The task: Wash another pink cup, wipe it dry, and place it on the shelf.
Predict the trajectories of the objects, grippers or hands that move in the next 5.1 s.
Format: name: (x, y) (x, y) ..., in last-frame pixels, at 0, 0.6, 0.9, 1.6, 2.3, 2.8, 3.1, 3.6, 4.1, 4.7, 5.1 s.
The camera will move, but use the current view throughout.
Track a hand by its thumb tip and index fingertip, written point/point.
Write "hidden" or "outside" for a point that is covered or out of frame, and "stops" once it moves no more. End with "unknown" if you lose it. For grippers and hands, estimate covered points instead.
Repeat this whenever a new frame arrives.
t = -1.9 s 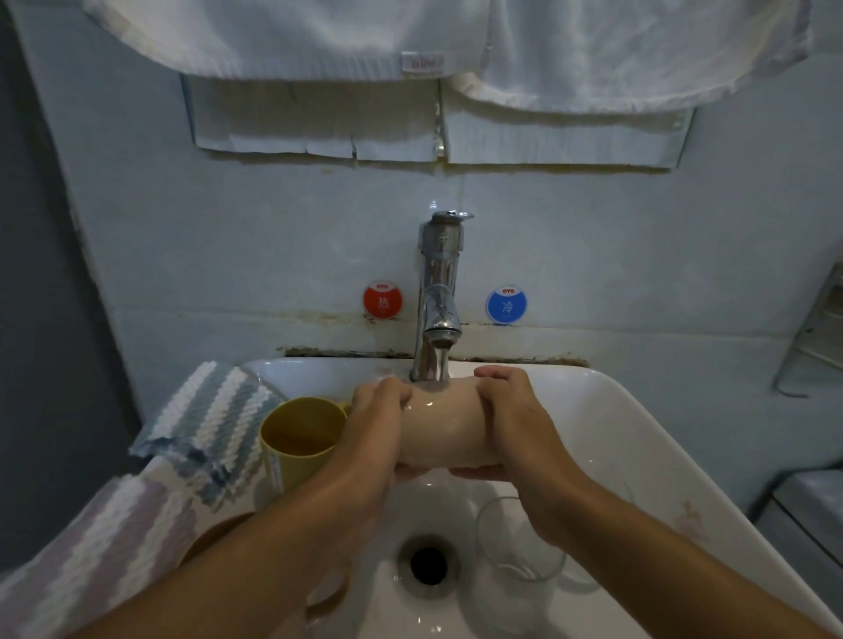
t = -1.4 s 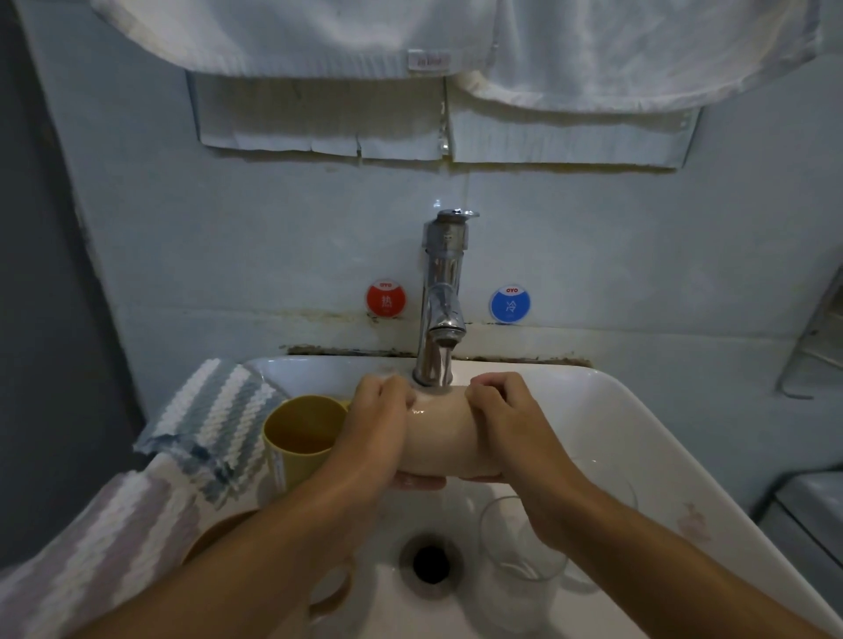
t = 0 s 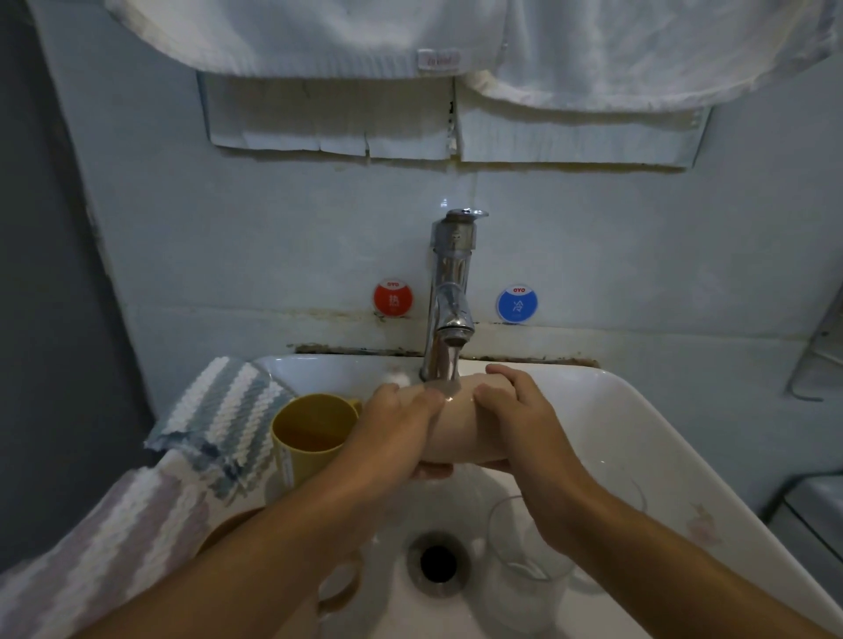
left hand: (440, 385)/(426, 381) (433, 380)/(418, 381) (427, 376)/(416, 364) (416, 378)/(404, 382) (433, 374)/(412, 373) (428, 383)/(416, 377) (413, 373)/(419, 370) (415, 375)/(409, 379) (434, 385)/(430, 375) (429, 376)/(427, 385) (432, 375)/(418, 373)
right hand: (482, 383)/(485, 355) (451, 401)/(470, 359) (467, 377)/(475, 351) (452, 395)/(463, 372) (448, 400)/(462, 365) (467, 385)/(467, 376) (450, 398)/(463, 376) (478, 390)/(476, 377) (470, 394)/(477, 376) (462, 392)/(473, 372) (473, 379)/(470, 380)

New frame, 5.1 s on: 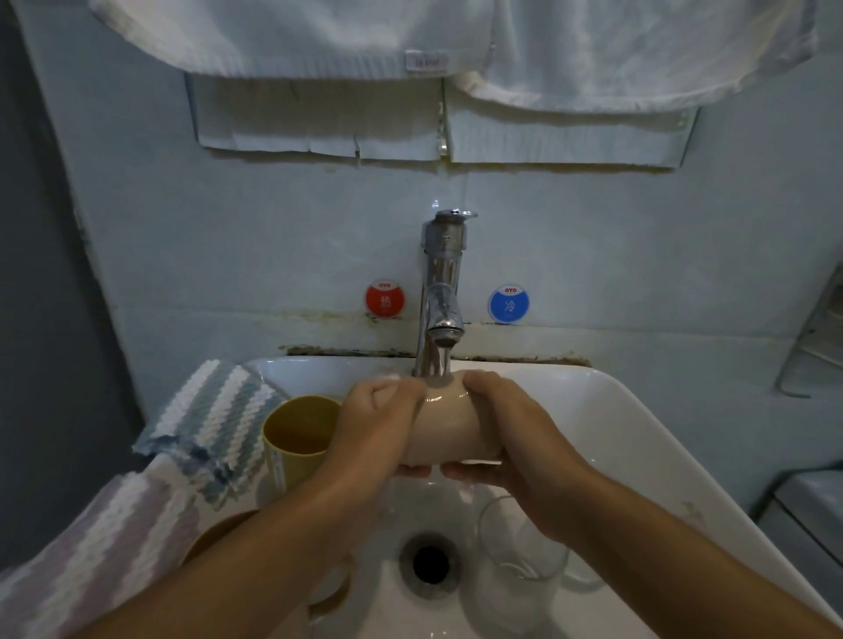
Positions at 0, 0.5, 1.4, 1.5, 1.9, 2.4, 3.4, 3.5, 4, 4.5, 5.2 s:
pink plastic cup: (447, 420) (451, 430) (445, 427) (445, 426) (447, 429) (451, 424) (451, 422) (449, 424) (449, 437) (440, 437) (446, 434)
left hand: (424, 376)/(409, 374) (419, 376)/(418, 368) (406, 374)/(419, 376) (408, 373)/(414, 384) (417, 376)/(422, 375) (431, 372)/(417, 354) (445, 369)/(431, 357) (445, 377)/(428, 363) (408, 377)/(426, 375) (404, 366)/(417, 383) (407, 371)/(422, 376)
right hand: (465, 379)/(462, 380) (466, 379)/(464, 389) (469, 385)/(461, 384) (468, 387)/(464, 380) (466, 382)/(459, 390) (455, 372)/(456, 381) (430, 463)/(443, 372) (432, 469)/(441, 375) (430, 470)/(438, 385) (420, 475)/(431, 384) (422, 469)/(437, 380)

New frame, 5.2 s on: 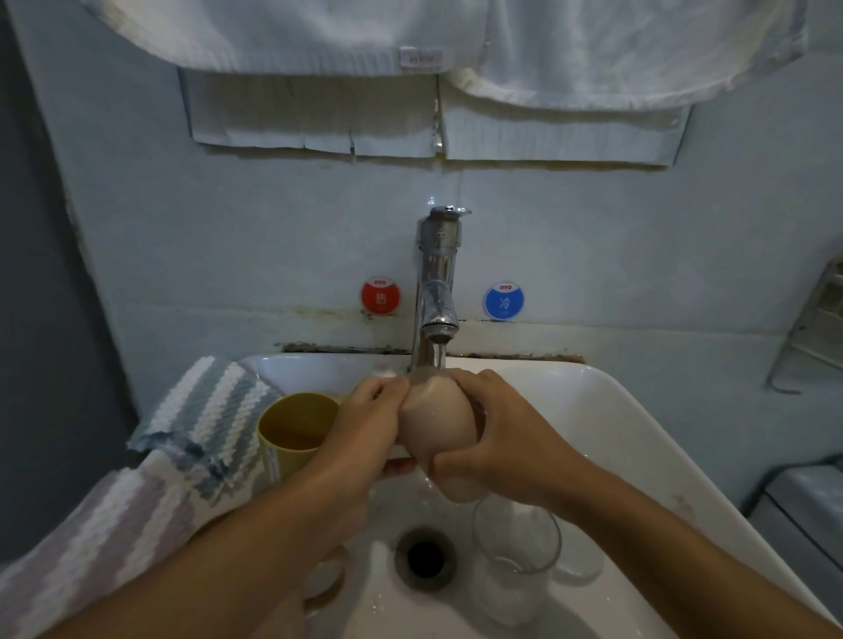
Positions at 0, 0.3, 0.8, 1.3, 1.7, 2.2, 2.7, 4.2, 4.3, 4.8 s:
pink plastic cup: (440, 430) (440, 430) (446, 425) (446, 401) (462, 405) (447, 408) (443, 396) (425, 418) stops
left hand: (402, 368)/(417, 373) (420, 358)/(417, 376) (441, 369)/(421, 369) (395, 359)/(401, 363) (444, 383)/(444, 366) (485, 459)/(444, 369) (479, 436)/(436, 359) (453, 481)/(432, 388) (456, 483)/(432, 386) (443, 475)/(419, 384)
right hand: (417, 464)/(431, 376) (412, 469)/(426, 377) (424, 471)/(423, 371) (440, 401)/(448, 360) (458, 363)/(453, 378) (434, 387)/(432, 358) (425, 390)/(440, 376) (432, 466)/(425, 388) (434, 466)/(429, 389) (436, 468)/(433, 389)

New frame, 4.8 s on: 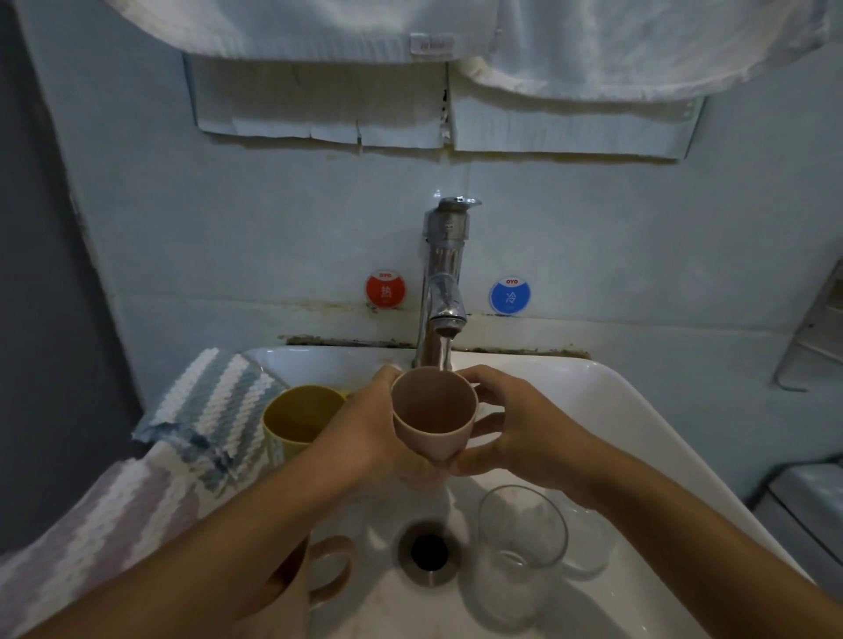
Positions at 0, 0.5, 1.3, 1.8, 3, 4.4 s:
left hand: (449, 469)/(425, 378) (454, 477)/(432, 384) (448, 473)/(431, 384) (459, 469)/(431, 381) (475, 463)/(455, 411) (481, 436)/(461, 397)

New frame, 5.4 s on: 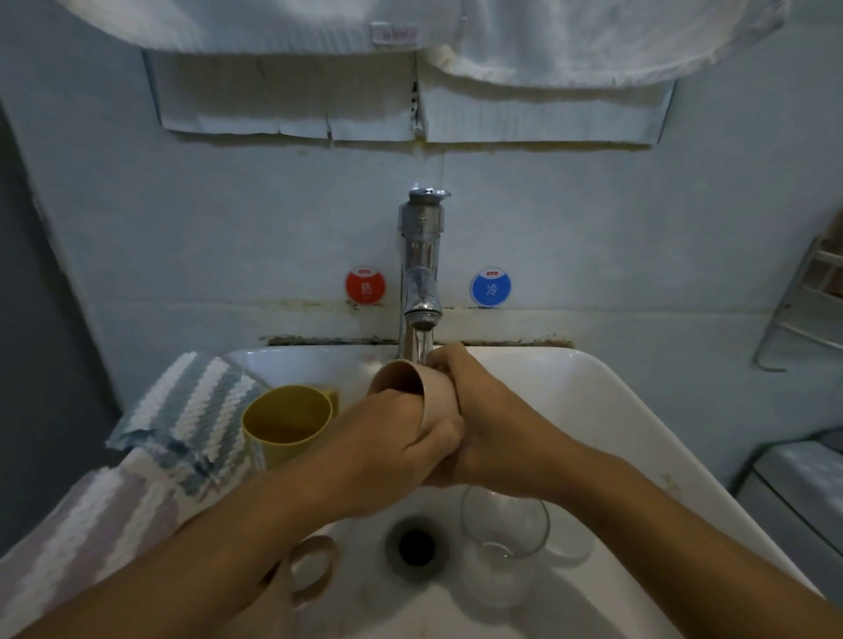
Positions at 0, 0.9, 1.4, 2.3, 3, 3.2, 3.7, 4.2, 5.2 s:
pink plastic cup: (421, 398) (422, 414) (426, 399) (442, 409) (430, 423) (431, 411) (420, 398) (441, 409) (438, 416)
left hand: (468, 421)/(463, 424) (474, 435)/(464, 416) (473, 420)/(461, 420) (479, 429)/(459, 397) (476, 444)/(477, 412) (473, 439)/(470, 401) (456, 414)/(470, 410) (505, 466)/(468, 391) (431, 468)/(434, 418)
right hand: (407, 461)/(408, 372) (420, 478)/(402, 378) (422, 471)/(412, 379) (445, 470)/(421, 378) (438, 487)/(405, 394) (437, 483)/(409, 387) (412, 490)/(409, 370) (434, 467)/(418, 371) (448, 466)/(423, 374)

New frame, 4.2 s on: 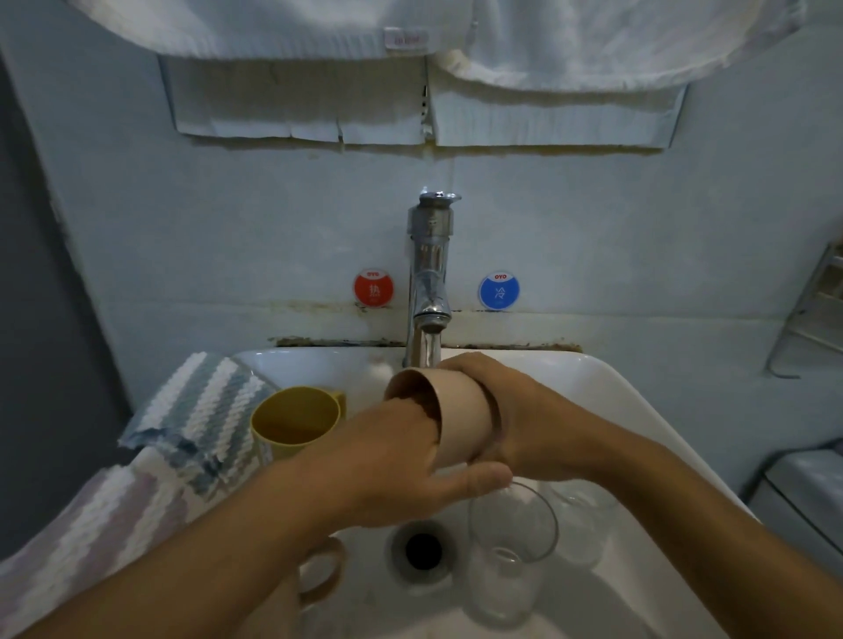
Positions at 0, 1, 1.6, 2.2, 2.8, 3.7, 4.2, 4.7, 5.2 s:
pink plastic cup: (449, 412) (446, 419) (448, 400) (447, 402) (448, 414) (445, 414) (459, 400) (452, 395) (443, 409)
left hand: (514, 471)/(476, 394) (439, 471)/(442, 421) (449, 439)/(450, 415) (425, 364)/(398, 380) (422, 358)/(446, 380) (408, 385)/(425, 400) (447, 378)/(416, 358) (468, 405)/(447, 399) (453, 407)/(433, 410)
right hand: (442, 471)/(426, 373) (456, 469)/(432, 377) (443, 450)/(445, 371) (433, 405)/(458, 349) (421, 400)/(446, 342) (457, 357)/(469, 357) (500, 343)/(486, 373) (486, 348)/(471, 374) (455, 359)/(447, 387)

